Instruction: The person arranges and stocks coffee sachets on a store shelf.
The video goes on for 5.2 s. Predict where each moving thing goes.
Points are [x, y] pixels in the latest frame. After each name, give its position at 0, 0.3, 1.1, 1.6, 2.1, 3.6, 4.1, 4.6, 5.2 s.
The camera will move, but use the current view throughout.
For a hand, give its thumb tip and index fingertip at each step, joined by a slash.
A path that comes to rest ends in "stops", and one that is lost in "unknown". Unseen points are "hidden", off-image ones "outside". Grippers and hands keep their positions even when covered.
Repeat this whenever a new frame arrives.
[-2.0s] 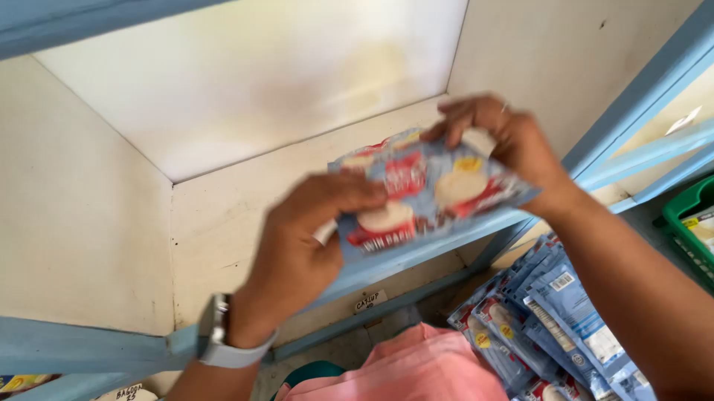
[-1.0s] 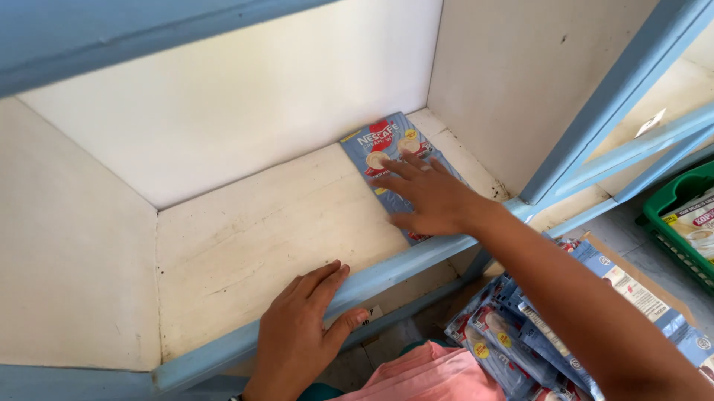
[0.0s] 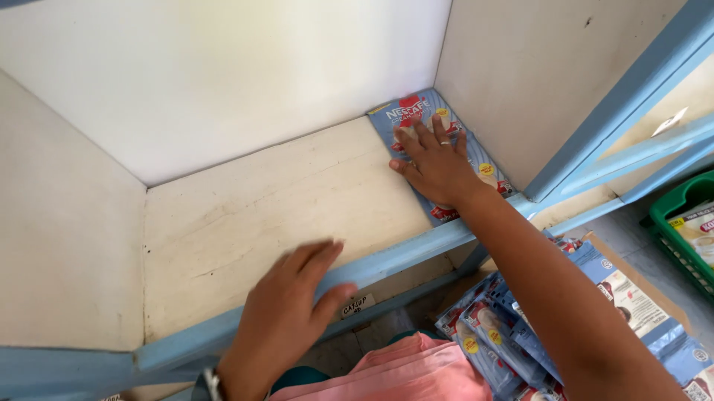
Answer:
blue Nescafe coffee sachet strip: [634, 329] [634, 329] [634, 329] [634, 329] [634, 329] [367, 237] [361, 192] [355, 182] [353, 182]
left hand: [353, 287]/[339, 245] [416, 135]/[415, 113] [427, 159]/[424, 147] [534, 323]/[543, 303] [550, 361]/[548, 324] [362, 336]/[360, 269] [356, 204]/[347, 171] [352, 193]/[336, 162] [357, 193]/[337, 161]
right hand: [395, 164]/[398, 131] [411, 186]/[419, 151] [422, 188]/[424, 151] [644, 328]/[621, 276] [664, 353]/[686, 296] [438, 307]/[407, 261] [358, 264]/[355, 219] [359, 250]/[357, 214] [365, 241]/[365, 213]

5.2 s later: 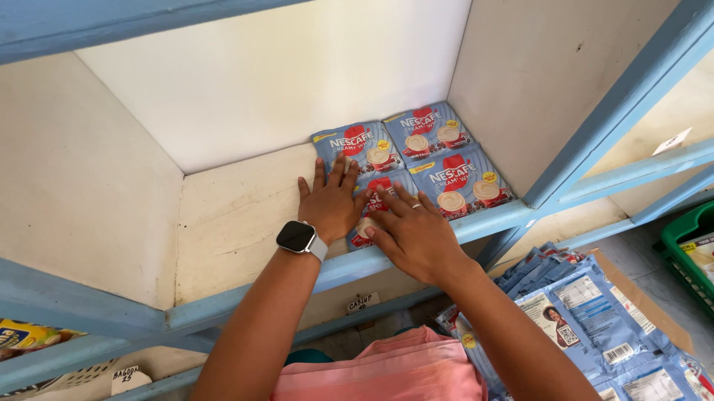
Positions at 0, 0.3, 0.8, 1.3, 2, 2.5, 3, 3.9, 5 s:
blue Nescafe coffee sachet strip: [605, 365] [605, 365] [605, 365] [605, 365] [605, 365] [605, 365] [605, 365] [605, 365] [568, 374]
left hand: [370, 191]/[354, 161] [375, 197]/[365, 166] [377, 197]/[366, 166] [357, 183]/[332, 162] [353, 180]/[331, 159] [353, 186]/[330, 162] [353, 186]/[330, 162] [352, 183]/[330, 158] [457, 349]/[456, 306]
right hand: [373, 232]/[375, 209] [379, 229]/[388, 199] [380, 228]/[388, 200] [382, 229]/[389, 202] [382, 229]/[389, 200] [382, 229]/[389, 200] [381, 229]/[390, 200] [387, 238]/[387, 209] outside/[600, 373]

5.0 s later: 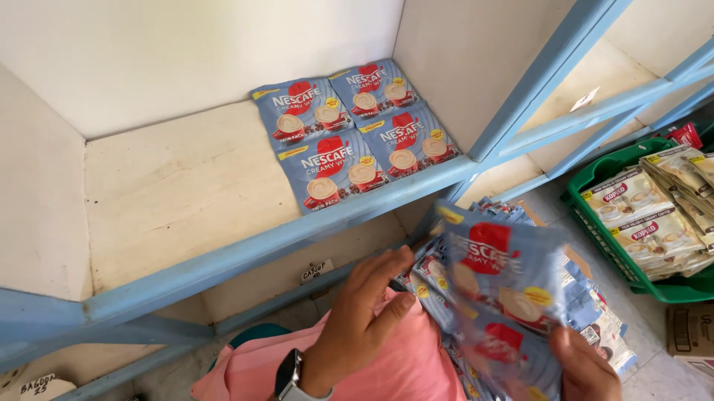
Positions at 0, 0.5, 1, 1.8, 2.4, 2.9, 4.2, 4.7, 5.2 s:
blue Nescafe coffee sachet strip: [502, 312] [386, 325] [230, 236] [209, 189] [216, 167] [221, 167] [228, 167] stops
blue Nescafe coffee sachet strip: hidden [479, 324] [479, 324] [479, 324] [479, 324] [479, 324] [555, 301] [451, 315] [385, 336]
left hand: [409, 300]/[407, 261] [340, 381]/[341, 341] [220, 356]/[212, 310] [192, 283]/[174, 258] [196, 265]/[188, 255] [201, 267]/[189, 256] [355, 324]/[351, 309] unknown
right hand: [535, 339]/[527, 307] [442, 283]/[404, 281] [295, 309]/[284, 246] [242, 285]/[237, 228] [197, 293]/[208, 222] [202, 284]/[217, 220] [501, 321]/[508, 281] [524, 284]/[486, 267] [514, 294]/[458, 257]

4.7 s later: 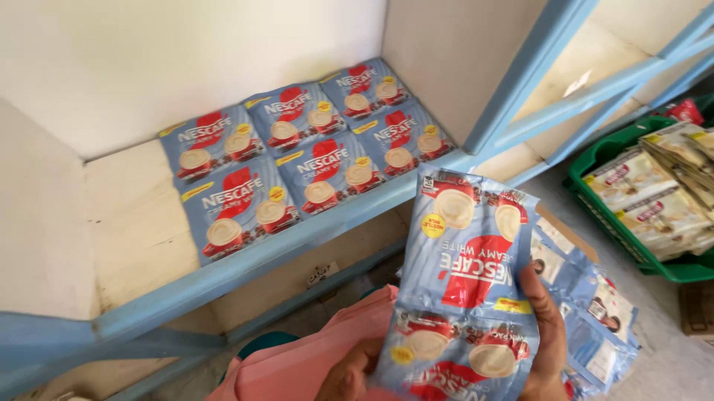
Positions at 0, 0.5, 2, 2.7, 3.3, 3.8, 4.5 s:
blue Nescafe coffee sachet strip: [460, 312] [409, 325] [140, 218] [137, 220] [147, 214] stops
right hand: [529, 274]/[490, 260] [520, 285]/[461, 252] [233, 276]/[242, 223] [232, 279]/[238, 224] [213, 192]/[214, 159] [218, 186]/[222, 154] [240, 170]/[254, 130]

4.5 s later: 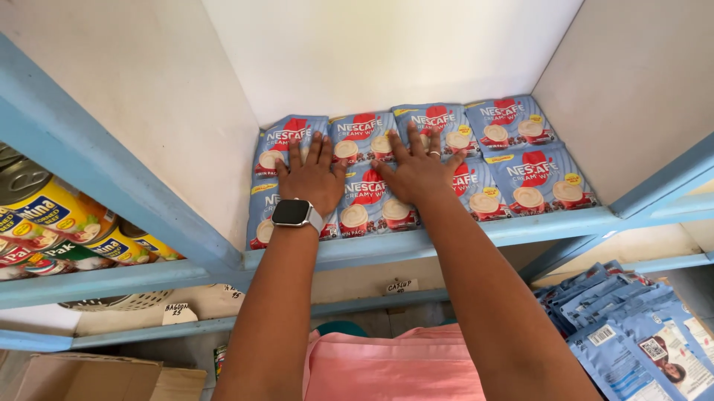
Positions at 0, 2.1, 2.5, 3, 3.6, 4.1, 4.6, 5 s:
blue Nescafe coffee sachet strip: [656, 376] [656, 376] [656, 376] [656, 376] [656, 376] [656, 376] [676, 387] [656, 349]
left hand: [343, 162]/[327, 138] [348, 155]/[333, 145] [351, 165]/[332, 143] [351, 166]/[334, 144] [353, 171]/[333, 143] [351, 159]/[335, 135] [442, 220]/[450, 188] [468, 346]/[494, 309]
right hand: [372, 164]/[392, 133] outside [348, 370]/[353, 363] [367, 347]/[360, 342] [359, 358]/[360, 355] [531, 366]/[549, 340] outside/[667, 376] outside

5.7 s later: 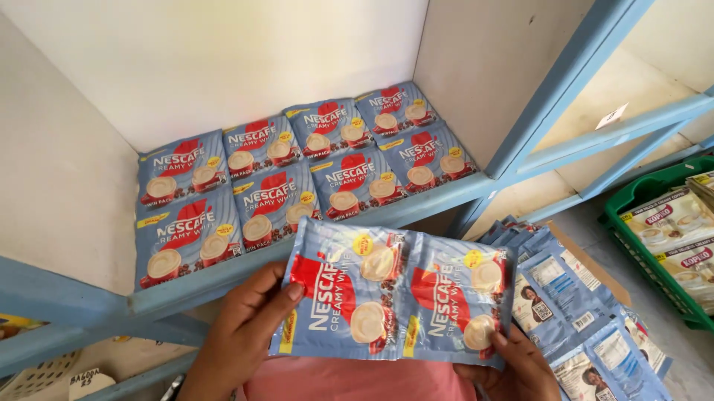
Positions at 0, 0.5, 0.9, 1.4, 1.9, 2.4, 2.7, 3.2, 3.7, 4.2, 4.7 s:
blue Nescafe coffee sachet strip: [402, 295] [391, 242] [418, 210] [425, 169] [412, 153] [406, 140] [404, 135] [407, 136] [412, 134] [402, 135] [402, 135]
left hand: [297, 293]/[315, 283] [264, 236]/[277, 214] [331, 146]/[338, 133] [369, 186]/[365, 160] [369, 191]/[362, 170] [370, 192]/[362, 170] [369, 193]/[362, 171] [370, 194]/[362, 172] [372, 194]/[364, 172] [373, 196]/[366, 175] [419, 230]/[423, 219]
right hand: [503, 334]/[479, 309] [519, 268]/[469, 245] [472, 283]/[453, 268] [472, 226]/[474, 216] [404, 224]/[411, 186] [394, 192]/[398, 165] [388, 188]/[396, 162] [374, 143]/[374, 119] [382, 138]/[383, 114] [487, 203]/[483, 167] [500, 331]/[516, 292]

